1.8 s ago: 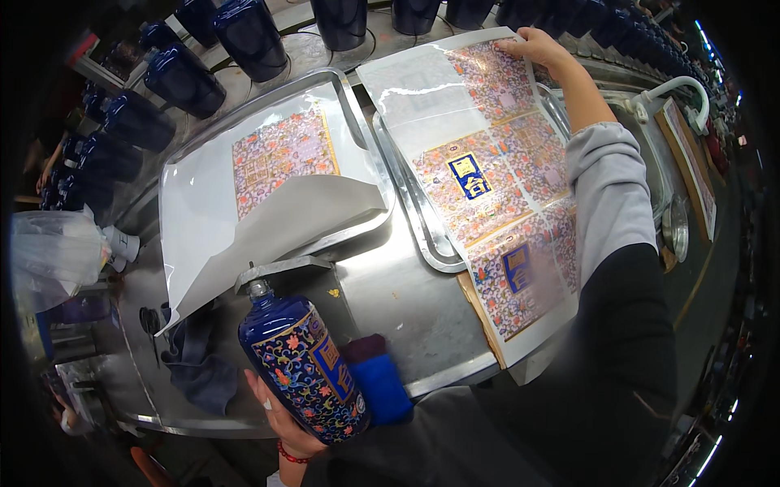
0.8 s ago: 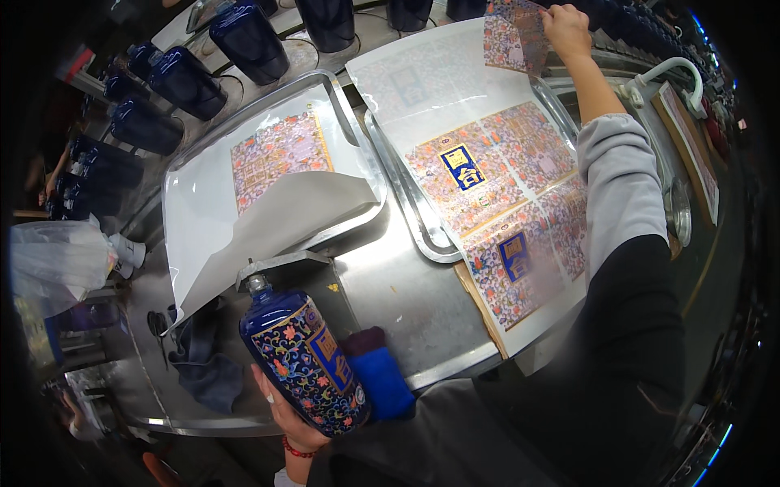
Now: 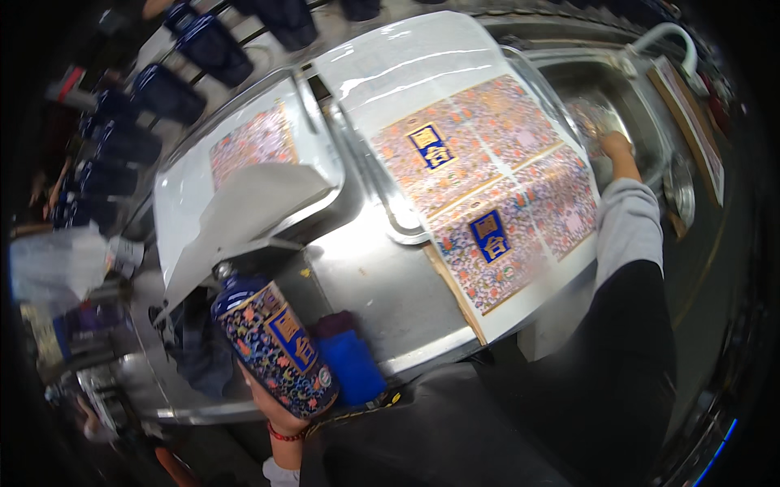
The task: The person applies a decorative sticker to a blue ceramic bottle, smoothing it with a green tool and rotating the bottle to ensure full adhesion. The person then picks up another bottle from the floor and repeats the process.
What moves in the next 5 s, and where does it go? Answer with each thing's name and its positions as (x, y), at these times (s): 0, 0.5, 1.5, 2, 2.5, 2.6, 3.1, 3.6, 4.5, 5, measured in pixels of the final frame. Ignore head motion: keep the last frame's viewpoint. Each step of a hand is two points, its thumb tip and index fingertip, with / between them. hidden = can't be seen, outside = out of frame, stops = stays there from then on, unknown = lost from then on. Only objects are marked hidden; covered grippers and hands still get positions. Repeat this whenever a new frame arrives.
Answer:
blue ceramic bottle: (275, 345) (278, 340) (284, 339) (284, 339) (284, 339) (284, 339) (280, 339) (281, 344) (287, 337) (293, 333)
floral decal sticker: (587, 122) (614, 92) (298, 464) (303, 361) (305, 322) (305, 321) (299, 329) (296, 329) (305, 322) (314, 320)
left hand: (311, 386)/(252, 346) (334, 386)/(258, 350) outside/(264, 473) (236, 360)/(235, 355) (227, 302)/(230, 300) (227, 302)/(229, 299) (288, 379)/(235, 314) (302, 396)/(238, 321) (339, 387)/(261, 369) (344, 387)/(261, 346)
right hand: (602, 141)/(609, 139) (623, 59)/(628, 59) outside (287, 337)/(308, 325) (288, 274)/(309, 264) (290, 266)/(307, 258) (310, 356)/(281, 293) (327, 391)/(292, 297) (324, 373)/(286, 292) (315, 358)/(277, 290)

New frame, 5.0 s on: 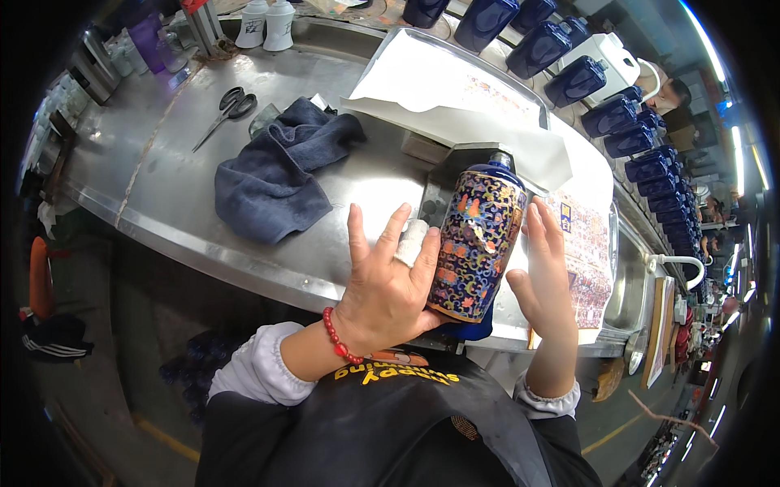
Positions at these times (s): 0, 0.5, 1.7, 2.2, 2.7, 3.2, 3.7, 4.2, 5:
floral decal sticker: (492, 246) (497, 245) (499, 238) (493, 242) (491, 242) (487, 238) (485, 235) stops
left hand: (454, 316)/(430, 228) (496, 300)/(493, 223) (504, 260)/(486, 175) (480, 301)/(458, 194) (476, 312)/(471, 201) (469, 311)/(468, 204) (448, 314)/(446, 254) (446, 289)/(429, 218) (436, 280)/(422, 214)
right hand: (495, 270)/(524, 207) (492, 269)/(516, 202) (500, 253)/(518, 193) (482, 291)/(513, 202) (486, 307)/(519, 205) (478, 313)/(511, 210) unknown

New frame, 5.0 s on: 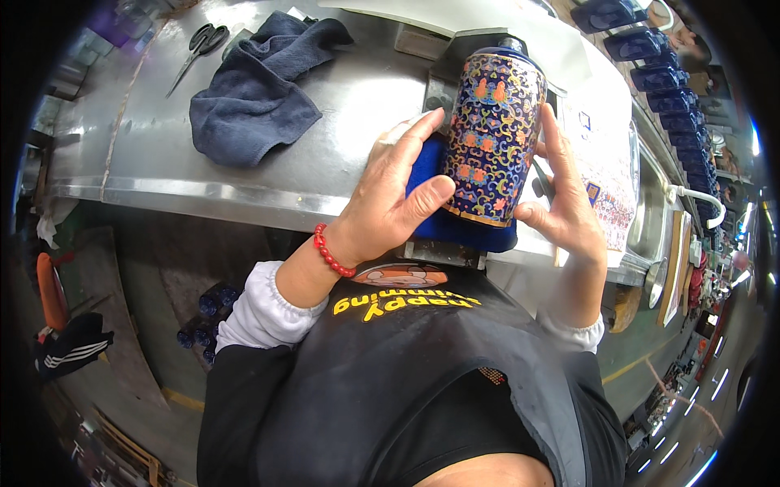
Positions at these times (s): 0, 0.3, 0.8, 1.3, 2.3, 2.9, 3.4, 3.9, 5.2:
blue ceramic bottle: (492, 136) (492, 135) (491, 134) (491, 135) (493, 138) (507, 147) (501, 142) stops
left hand: (458, 197)/(436, 118) (485, 232)/(441, 118) (448, 203)/(439, 126) (451, 205)/(439, 121) (470, 222)/(441, 122) (479, 242)/(488, 123) (492, 189)/(491, 72) (493, 184)/(493, 68) (477, 220)/(499, 102)
right hand: (505, 226)/(540, 108) (502, 227)/(540, 108) (501, 229)/(538, 106) (498, 228)/(538, 106) (501, 230)/(540, 113) (514, 206)/(552, 127) (501, 200)/(543, 109) (496, 194)/(534, 100) (495, 235)/(528, 124)

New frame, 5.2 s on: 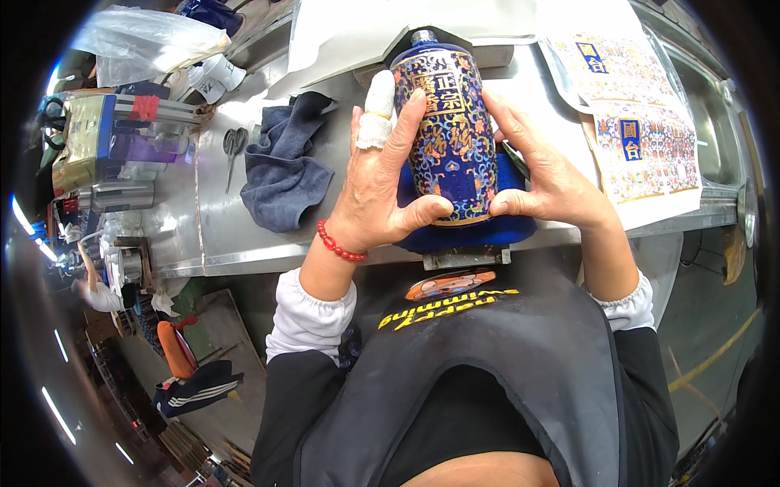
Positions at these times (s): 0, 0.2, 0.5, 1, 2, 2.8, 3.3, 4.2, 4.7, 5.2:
floral decal sticker: (448, 138) (445, 136) (447, 140) (445, 138) (424, 140) (415, 140) (417, 135) (425, 137) stops
green squeegee: (514, 158) (514, 158) (520, 141) (530, 106) (543, 150) hidden hidden hidden hidden hidden
left hand: (454, 215)/(421, 97) (439, 198)/(394, 84) (450, 187)/(400, 77) (452, 193)/(381, 78) (474, 232)/(398, 125) (460, 226)/(484, 188) (469, 265)/(456, 180) (473, 168)/(423, 66) (469, 163)/(423, 67) (463, 158)/(424, 65)
right hand: (490, 222)/(483, 95) (489, 192)/(492, 74) (476, 188)/(472, 73) (512, 130)/(494, 73) (552, 127)/(534, 121) (492, 198)/(483, 144) (494, 197)/(486, 140) (471, 143)/(464, 76) (467, 138)/(453, 72) (467, 137)/(454, 72)

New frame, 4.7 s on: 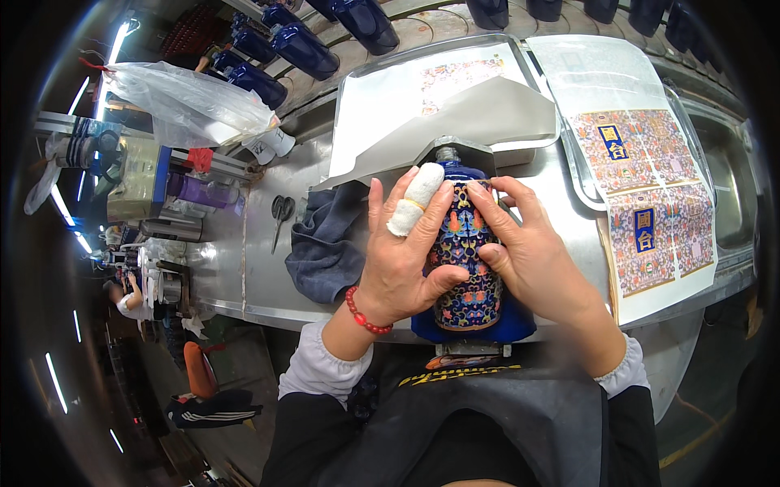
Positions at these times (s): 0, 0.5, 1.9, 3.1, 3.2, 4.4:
floral decal sticker: (442, 252) (442, 250) (444, 257) (438, 245) (438, 246) (435, 212)
left hand: (474, 282)/(444, 186) (469, 277)/(445, 184) (477, 299)/(447, 198) (477, 323)/(451, 227) (477, 324)/(451, 229) (481, 332)/(454, 243)
right hand: (480, 250)/(471, 189) (479, 250)/(471, 191) (479, 270)/(474, 208) (483, 290)/(477, 231) (483, 292)/(477, 232) (483, 303)/(478, 246)

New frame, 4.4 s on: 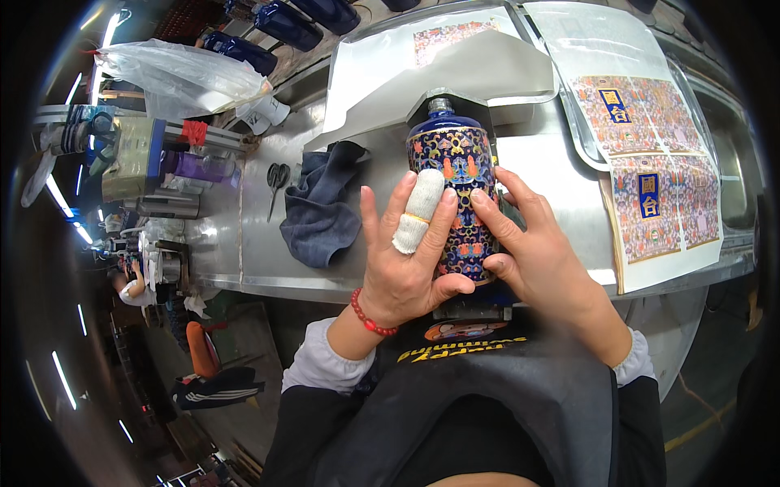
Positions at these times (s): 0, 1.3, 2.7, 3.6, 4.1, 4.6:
floral decal sticker: (428, 164) (436, 207) (435, 206) (431, 215) (428, 207) (430, 203)
green squeegee: hidden (488, 217) (450, 212) (513, 210) hidden hidden
left hand: (479, 291)/(449, 197) (470, 285)/(417, 211) (476, 278)/(411, 205) (456, 288)/(434, 163) (451, 252)/(413, 133) (437, 230)/(412, 132)
right hand: (481, 262)/(475, 200) (482, 252)/(472, 238) (474, 212)/(463, 195) (509, 193)/(509, 196) unknown

